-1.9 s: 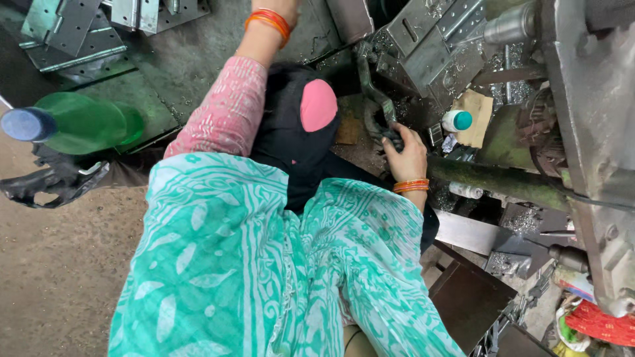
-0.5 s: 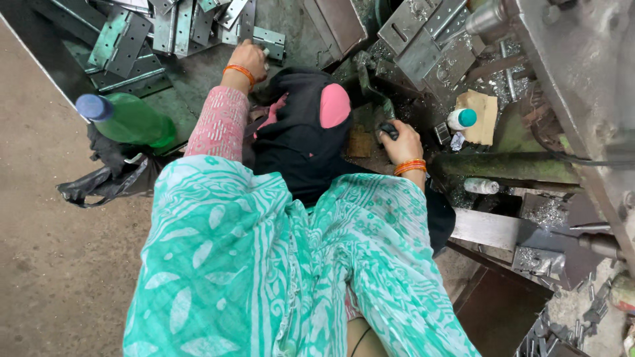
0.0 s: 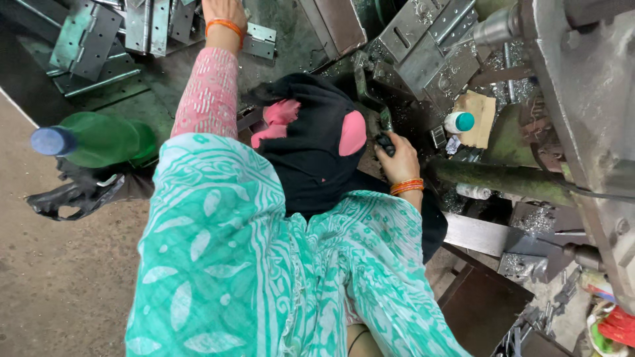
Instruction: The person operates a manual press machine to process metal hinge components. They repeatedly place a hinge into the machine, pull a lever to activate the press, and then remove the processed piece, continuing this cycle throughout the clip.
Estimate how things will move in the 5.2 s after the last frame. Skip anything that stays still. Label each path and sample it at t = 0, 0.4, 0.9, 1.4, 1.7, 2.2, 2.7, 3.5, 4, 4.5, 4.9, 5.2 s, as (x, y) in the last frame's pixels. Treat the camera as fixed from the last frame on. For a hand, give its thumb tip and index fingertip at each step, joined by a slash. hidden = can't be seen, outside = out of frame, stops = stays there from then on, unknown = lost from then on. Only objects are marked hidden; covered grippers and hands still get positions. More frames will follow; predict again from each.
bent metal press lever with black grip: (384, 121) (381, 125) (374, 120) (369, 118) (367, 123) (363, 127) (348, 129) (336, 130) (353, 124) (350, 126) (334, 135) (338, 129)
steel butt hinge: hidden hidden (232, 26) (208, 30) outside (389, 47) (393, 35) (394, 39) (393, 37) (388, 37) (387, 39) (393, 35)
right hand: (376, 146)/(386, 132) (374, 150)/(384, 136) (365, 147)/(377, 130) (348, 172)/(373, 143) (343, 172)/(367, 142) (345, 171)/(374, 142) (338, 163)/(356, 160) (325, 164)/(340, 163) (343, 156)/(358, 159) (338, 157)/(354, 162) (322, 173)/(341, 166) (325, 169)/(342, 168)

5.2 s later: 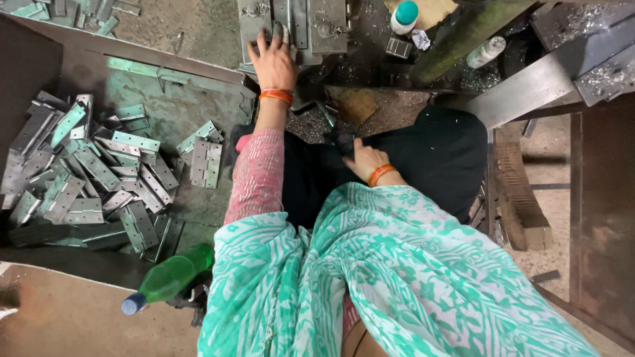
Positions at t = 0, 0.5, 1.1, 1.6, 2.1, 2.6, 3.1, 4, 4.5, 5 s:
bent metal press lever with black grip: (328, 119) (329, 124) (328, 108) (329, 127) (325, 109) (330, 107) (328, 104) (328, 104) (335, 119) (329, 109)
steel butt hinge: (289, 22) (289, 13) (286, 12) (282, 16) (291, 31) (298, 31) (315, 49) (299, 40) (301, 36) (295, 24)
left hand: (295, 44)/(284, 26) (297, 25)/(288, 6) (293, 26)/(281, 6) (287, 18)/(280, 10) (299, 53)/(287, 33) (297, 55)/(294, 53) (293, 50)/(284, 49) (305, 83)/(297, 53) (299, 70)/(297, 42) (292, 40)/(292, 20)
right hand: (345, 158)/(359, 144) (345, 162)/(358, 145) (336, 143)/(355, 132) (344, 163)/(356, 152) (334, 135)/(356, 128) (341, 129)/(361, 125) (342, 68)/(349, 49) (319, 81)/(315, 67) (344, 153)/(356, 131) (346, 143)/(358, 123)

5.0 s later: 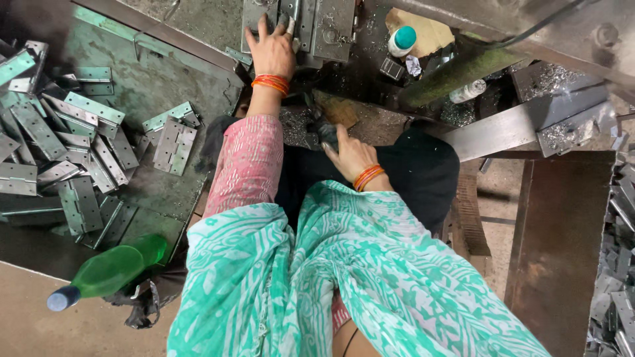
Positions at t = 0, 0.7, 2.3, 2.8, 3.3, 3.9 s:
bent metal press lever with black grip: (315, 114) (317, 116) (327, 110) (326, 107) (321, 110) (319, 113)
steel butt hinge: hidden hidden hidden (179, 133) (187, 104) (302, 33)
left hand: (289, 38)/(292, 18) (295, 24)/(296, 7) unknown
right hand: (326, 151)/(340, 133) (326, 158)/(341, 133) (339, 138)/(353, 113) (343, 139)/(353, 115) (334, 145)/(346, 119) (330, 148)/(346, 123)

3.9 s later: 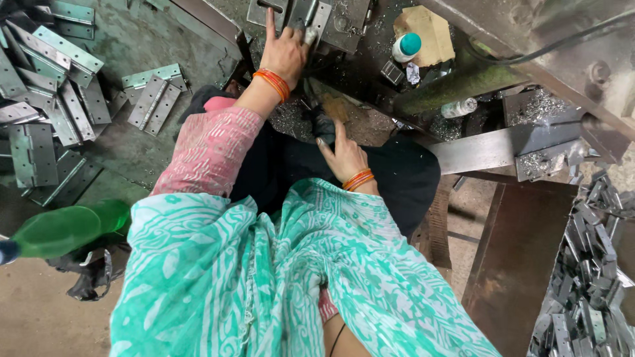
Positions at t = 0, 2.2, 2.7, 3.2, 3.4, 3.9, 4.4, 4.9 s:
bent metal press lever with black grip: (314, 103) (313, 117) (313, 122) (315, 103) (313, 101) (315, 100) stops
steel butt hinge: (309, 18) hidden hidden (314, 12) (309, 16) (310, 14) (323, 42) (312, 24)
right hand: (319, 140)/(339, 118) (318, 157)/(334, 146) (315, 164)/(334, 148) (321, 137)/(338, 142) (320, 132)/(336, 139) (321, 130)/(341, 137) (349, 75)/(360, 58) (322, 54)/(324, 38)

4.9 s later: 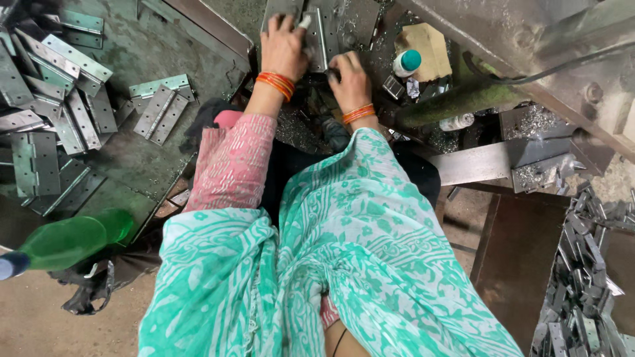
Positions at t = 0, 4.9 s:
bent metal press lever with black grip: (324, 111) (319, 130)
right hand: (327, 68)/(329, 53) (319, 167)/(336, 153)

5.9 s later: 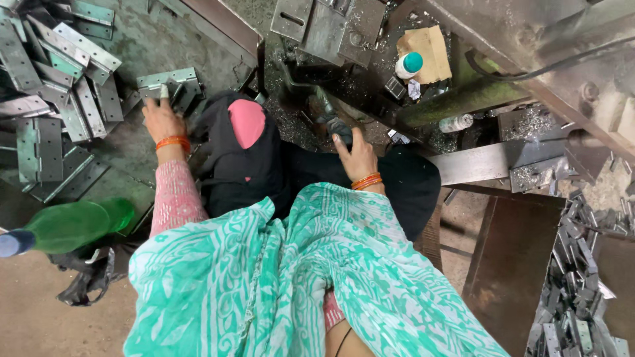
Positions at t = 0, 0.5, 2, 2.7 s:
bent metal press lever with black grip: (326, 105) (333, 102) (325, 111) (321, 122)
steel butt hinge: (167, 103) (184, 105) (326, 32) (325, 32)
left hand: (178, 107)/(164, 82) (188, 109)/(165, 87) (315, 69)/(313, 47) (319, 55)/(316, 34)
right hand: (335, 136)/(350, 135) (344, 131)/(357, 129) (330, 144)/(349, 142) (324, 160)/(342, 152)

